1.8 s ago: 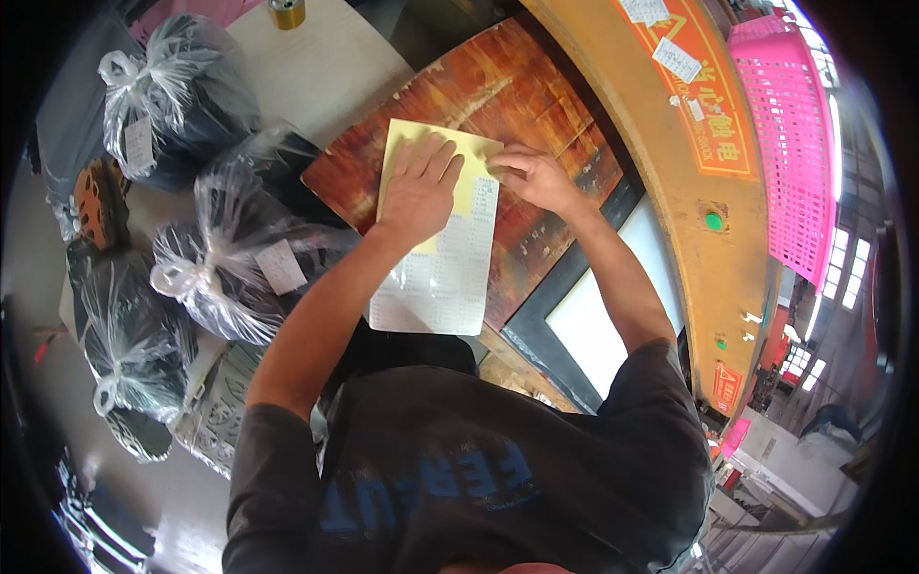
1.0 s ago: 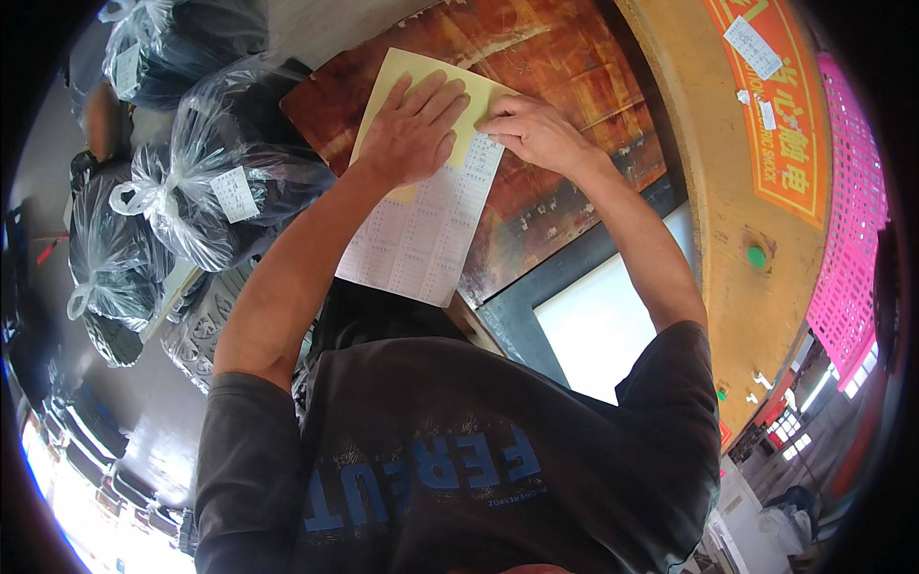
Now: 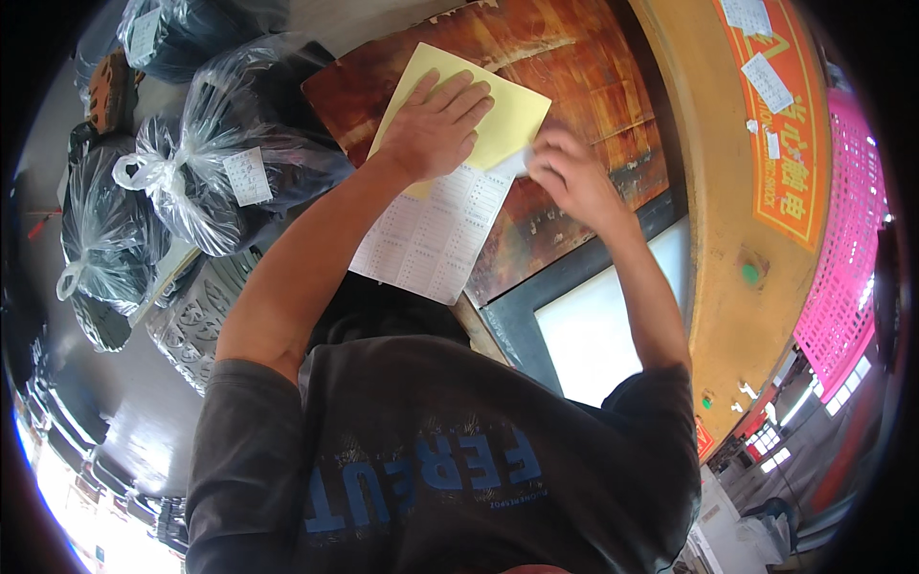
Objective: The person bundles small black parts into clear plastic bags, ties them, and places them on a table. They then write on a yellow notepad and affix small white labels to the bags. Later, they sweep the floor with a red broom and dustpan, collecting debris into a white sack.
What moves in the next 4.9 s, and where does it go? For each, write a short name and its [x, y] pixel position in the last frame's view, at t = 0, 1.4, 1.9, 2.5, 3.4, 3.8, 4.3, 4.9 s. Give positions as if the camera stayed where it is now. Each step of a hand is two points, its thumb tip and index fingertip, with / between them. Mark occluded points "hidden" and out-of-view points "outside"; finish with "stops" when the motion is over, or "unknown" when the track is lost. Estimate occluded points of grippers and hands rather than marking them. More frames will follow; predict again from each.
yellow-backed sheet of white labels: [448, 178] [301, 282] [271, 300] [274, 198] [625, 319] hidden hidden hidden
small white label: [510, 166] [108, 297] [107, 275] [97, 291] stops
left hand: [470, 133]/[487, 101] [308, 290]/[317, 268] [286, 294]/[295, 266] [312, 279]/[321, 258] [400, 273]/[416, 257] [428, 260]/[433, 254] [200, 260]/[201, 256] [174, 165]/[192, 171]
right hand: [539, 172]/[538, 166] [105, 290]/[89, 292] [71, 260]/[77, 255] [92, 295]/[96, 305] [684, 338]/[682, 315] unknown

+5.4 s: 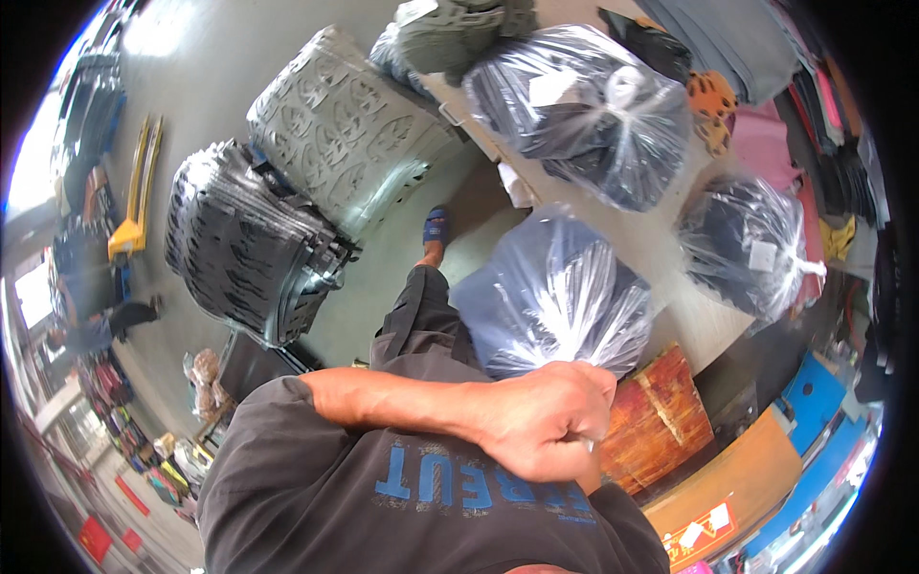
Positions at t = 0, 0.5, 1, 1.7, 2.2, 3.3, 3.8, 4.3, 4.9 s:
tied clear bag of black parts: [553, 301] [353, 237] [270, 122] outside outside outside outside outside outside
left hand: [571, 445]/[553, 435] [286, 289]/[275, 298] [166, 135]/[167, 146] unknown
right hand: [611, 316]/[593, 302] [438, 240]/[425, 242] [332, 133]/[347, 143] outside outside/[549, 19] outside unknown

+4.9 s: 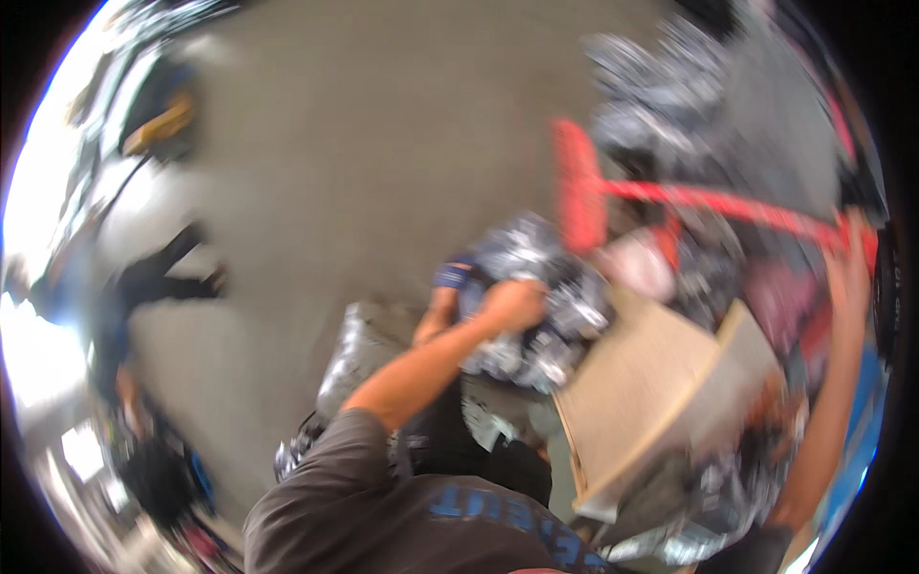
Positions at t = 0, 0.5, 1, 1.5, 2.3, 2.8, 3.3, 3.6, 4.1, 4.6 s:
tied clear bag of black parts: [514, 255] [451, 326] [451, 326] [451, 326] [451, 326] [451, 326] [451, 326] hidden hidden hidden
red broom: [689, 198] [642, 189] [505, 187] [417, 195] [432, 308] [445, 322] [495, 459] [541, 532] [496, 487] [415, 352]
long-handled metal dustpan: [610, 215] [578, 170] [451, 201] [415, 192] [431, 244] [434, 229] [493, 237] [534, 240] [554, 224] [557, 259]
left hand: [536, 302]/[541, 297] [757, 238]/[761, 156] [649, 117]/[625, 72] [514, 166]/[503, 151] [578, 346]/[571, 331] [570, 382]/[569, 368] [601, 523]/[611, 516] [626, 564]/[637, 559] [543, 517]/[540, 512] [492, 413]/[483, 398]

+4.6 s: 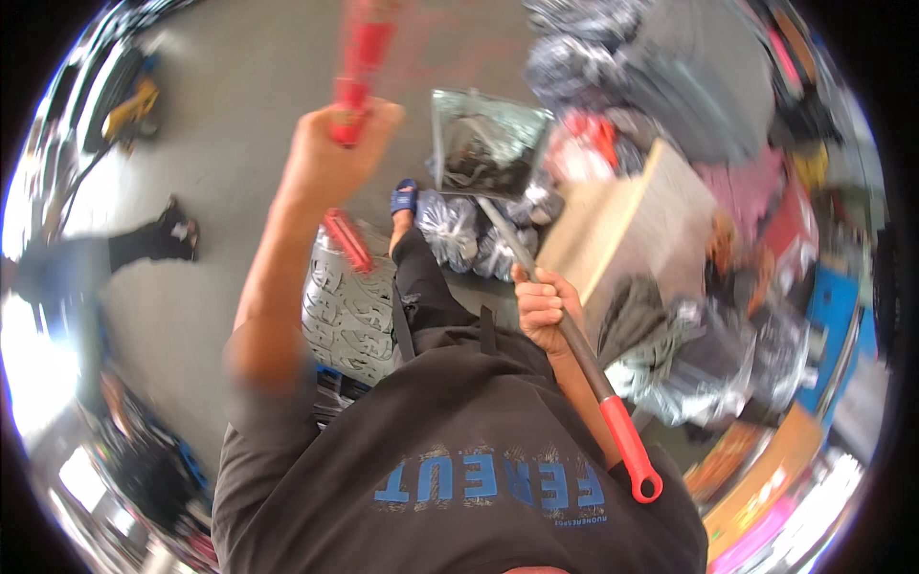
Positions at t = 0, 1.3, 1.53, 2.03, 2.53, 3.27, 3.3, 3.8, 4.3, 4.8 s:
red broom: [346, 129] [421, 40] [457, 12] [420, 17] [588, 303] [558, 398] [555, 393] [536, 318] [509, 305] [509, 305]
long-handled metal dustpan: [488, 146] [518, 373] [549, 397] [591, 443] [596, 474] [611, 468] [612, 467] [617, 449] [633, 448] [646, 459]
left hand: [392, 116]/[389, 123] [563, 141]/[550, 129] [561, 133]/[540, 124] [598, 308]/[565, 277] [622, 451]/[611, 453] [648, 486]/[641, 480] [646, 481]/[639, 476] [602, 383]/[585, 383] [602, 428]/[590, 436] [609, 488]/[606, 491]
right hand: [542, 272]/[523, 268] [535, 465]/[526, 463] [549, 483]/[541, 480] [543, 489]/[540, 486] [546, 511]/[548, 506] [582, 508]/[580, 504] [583, 507]/[581, 503] [600, 502]/[595, 499] [608, 493]/[604, 494] [615, 483]/[602, 478]

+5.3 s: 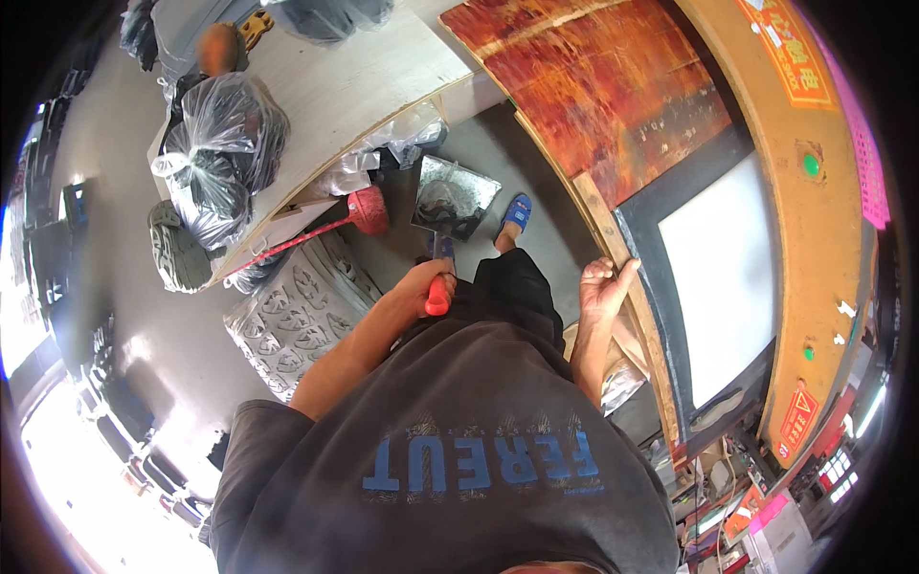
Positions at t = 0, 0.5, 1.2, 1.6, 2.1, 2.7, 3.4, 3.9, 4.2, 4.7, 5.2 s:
long-handled metal dustpan: [452, 198] [498, 191] [556, 176] [587, 201] [614, 230] [634, 193] [595, 251] [575, 262] [560, 256] [564, 248] [561, 256]
black plastic trash bag: [540, 86] [540, 86] [540, 86] [535, 63] [543, 61] [538, 70] [542, 56] [538, 40] [514, 13] stops
left hand: [449, 267]/[446, 273] [484, 260]/[483, 268] [584, 268]/[569, 291] [548, 91]/[548, 90] [579, 65]/[585, 63] [536, 106]/[539, 97] [573, 100]/[557, 92] [580, 64]/[570, 51] [511, 61]/[512, 43] [507, 72]/[507, 54] [513, 68]/[510, 49]
right hand: [638, 262]/[616, 257] [686, 219]/[668, 222] [547, 240]/[546, 249] [538, 277]/[526, 275] [530, 319]/[523, 309] [534, 313]/[526, 299] [488, 340]/[483, 325] [482, 343]/[474, 331] [478, 334]/[470, 320] [486, 327]/[474, 313] [483, 321]/[475, 306]

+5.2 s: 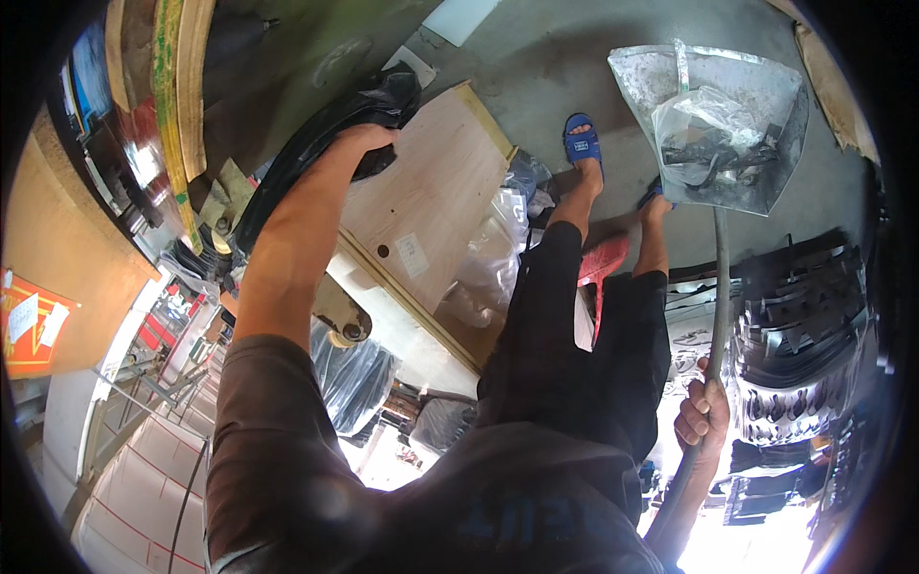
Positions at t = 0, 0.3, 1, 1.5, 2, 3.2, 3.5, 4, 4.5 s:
long-handled metal dustpan: [714, 126] [722, 128] [769, 148] [813, 267] [312, 396] [229, 311] [235, 301] [247, 288] [236, 259]
black plastic trash bag: [333, 136] [337, 125] [376, 96] [391, 292] [395, 293] [380, 296] [382, 294] [379, 290] [367, 284]
left hand: [397, 139]/[374, 136] [399, 143]/[373, 143] [474, 77]/[431, 89] [522, 301]/[495, 272] [548, 274]/[555, 201] [583, 254]/[587, 205] [584, 251]/[590, 207] [579, 242]/[590, 202] [567, 236]/[588, 198]
right hand: [719, 381]/[704, 362] [713, 382]/[698, 361] [724, 428]/[719, 405] [736, 512]/[737, 489] [661, 565]/[673, 539] [580, 527]/[608, 517] [586, 521]/[615, 510] [588, 521]/[622, 510] [591, 521]/[639, 500]

